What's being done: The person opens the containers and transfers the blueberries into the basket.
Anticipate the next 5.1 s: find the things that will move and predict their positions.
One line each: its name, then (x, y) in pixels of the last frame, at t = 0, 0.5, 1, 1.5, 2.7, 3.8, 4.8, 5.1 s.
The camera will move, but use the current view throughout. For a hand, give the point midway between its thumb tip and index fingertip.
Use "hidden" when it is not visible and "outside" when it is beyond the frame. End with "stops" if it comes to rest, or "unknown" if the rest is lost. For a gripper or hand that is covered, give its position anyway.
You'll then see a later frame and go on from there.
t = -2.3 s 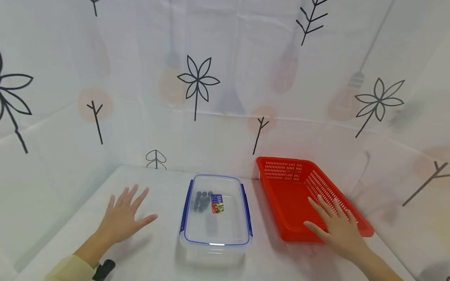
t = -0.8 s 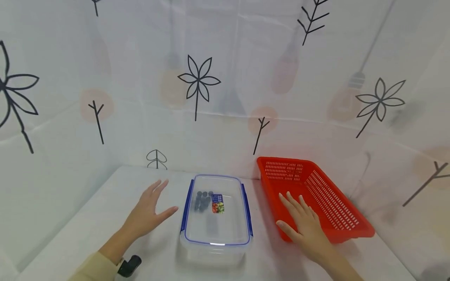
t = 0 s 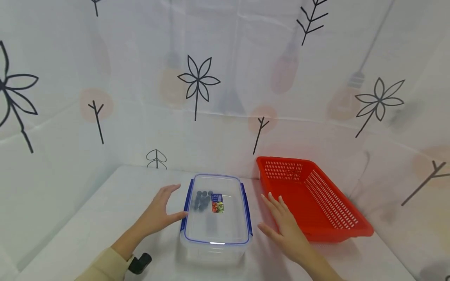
left hand: (190, 200) (193, 203) (193, 205) (193, 205) (191, 204) (192, 208) (197, 215) (197, 214)
right hand: (264, 210) (256, 212) (253, 213) (249, 218) (248, 218) (251, 212) stops

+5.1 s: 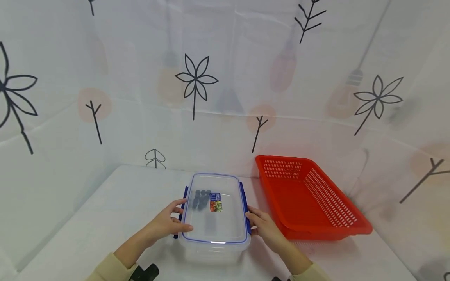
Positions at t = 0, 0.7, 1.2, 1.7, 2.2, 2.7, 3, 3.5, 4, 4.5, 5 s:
clear plastic lid with blue trim: (215, 206) (215, 206) (215, 206) (215, 206) (215, 206) (214, 206) (215, 206) (215, 203) (215, 200) (210, 194) (202, 190)
left hand: (195, 214) (195, 214) (193, 223) (194, 227) (194, 225) (194, 225) (194, 225) (195, 221) (192, 218) (187, 213) (178, 208)
right hand: (252, 210) (258, 219) (253, 225) (250, 229) (249, 229) (249, 230) (248, 228) (249, 226) (249, 223) (245, 215) (237, 211)

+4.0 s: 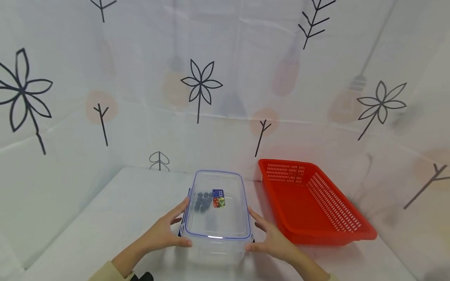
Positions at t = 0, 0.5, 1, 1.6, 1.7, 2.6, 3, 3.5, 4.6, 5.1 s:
clear plastic lid with blue trim: (218, 202) (214, 196) (206, 192) (193, 187) (192, 187) (167, 187) (155, 186) (140, 187) (137, 210) (138, 212)
left hand: (196, 219) (191, 215) (182, 209) (167, 205) (165, 205) (137, 205) (124, 203) (104, 203) (105, 224) (102, 232)
right hand: (252, 225) (248, 218) (240, 214) (225, 210) (224, 210) (197, 210) (184, 207) (165, 213) (156, 234) (156, 239)

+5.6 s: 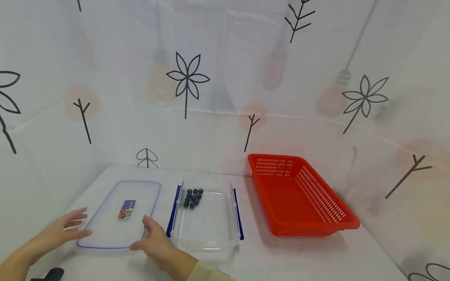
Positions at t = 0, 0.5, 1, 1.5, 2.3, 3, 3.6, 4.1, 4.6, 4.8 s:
left hand: (93, 220) (121, 198) (149, 194) (168, 199) (181, 211) stops
right hand: (141, 234) (142, 225) (153, 220) (175, 217) (204, 208) (218, 196) (216, 184) (216, 180) (212, 176) (208, 177)

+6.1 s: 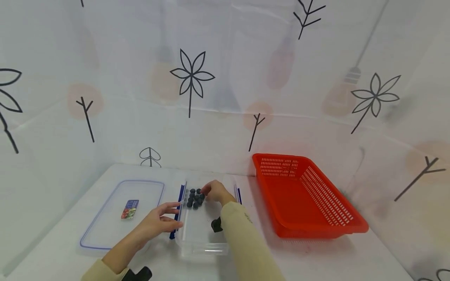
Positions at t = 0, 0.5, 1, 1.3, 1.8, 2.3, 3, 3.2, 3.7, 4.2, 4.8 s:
blueberry: (202, 196) (203, 198) (194, 184) (185, 182) (184, 189) (207, 191) (252, 183) (265, 181) (290, 181) (302, 173) (297, 168)
right hand: (211, 197) (210, 199) (200, 187) (191, 184) (190, 191) (213, 193) (258, 185) (271, 183) (296, 182) (308, 175) (304, 169)

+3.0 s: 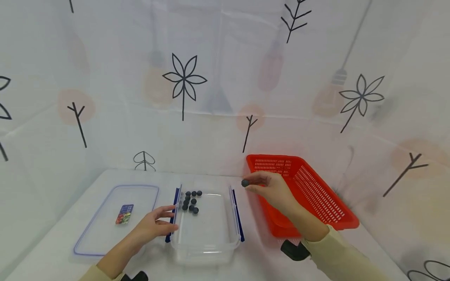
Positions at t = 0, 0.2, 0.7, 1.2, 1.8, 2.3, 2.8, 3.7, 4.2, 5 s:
blueberry: (245, 183) (258, 180) (282, 179) (293, 172) (289, 167) (285, 172) (287, 183) (281, 197) stops
right hand: (251, 184) (264, 182) (289, 181) (300, 173) (296, 168) (292, 173) (294, 185) (294, 182) (286, 176) (263, 180)

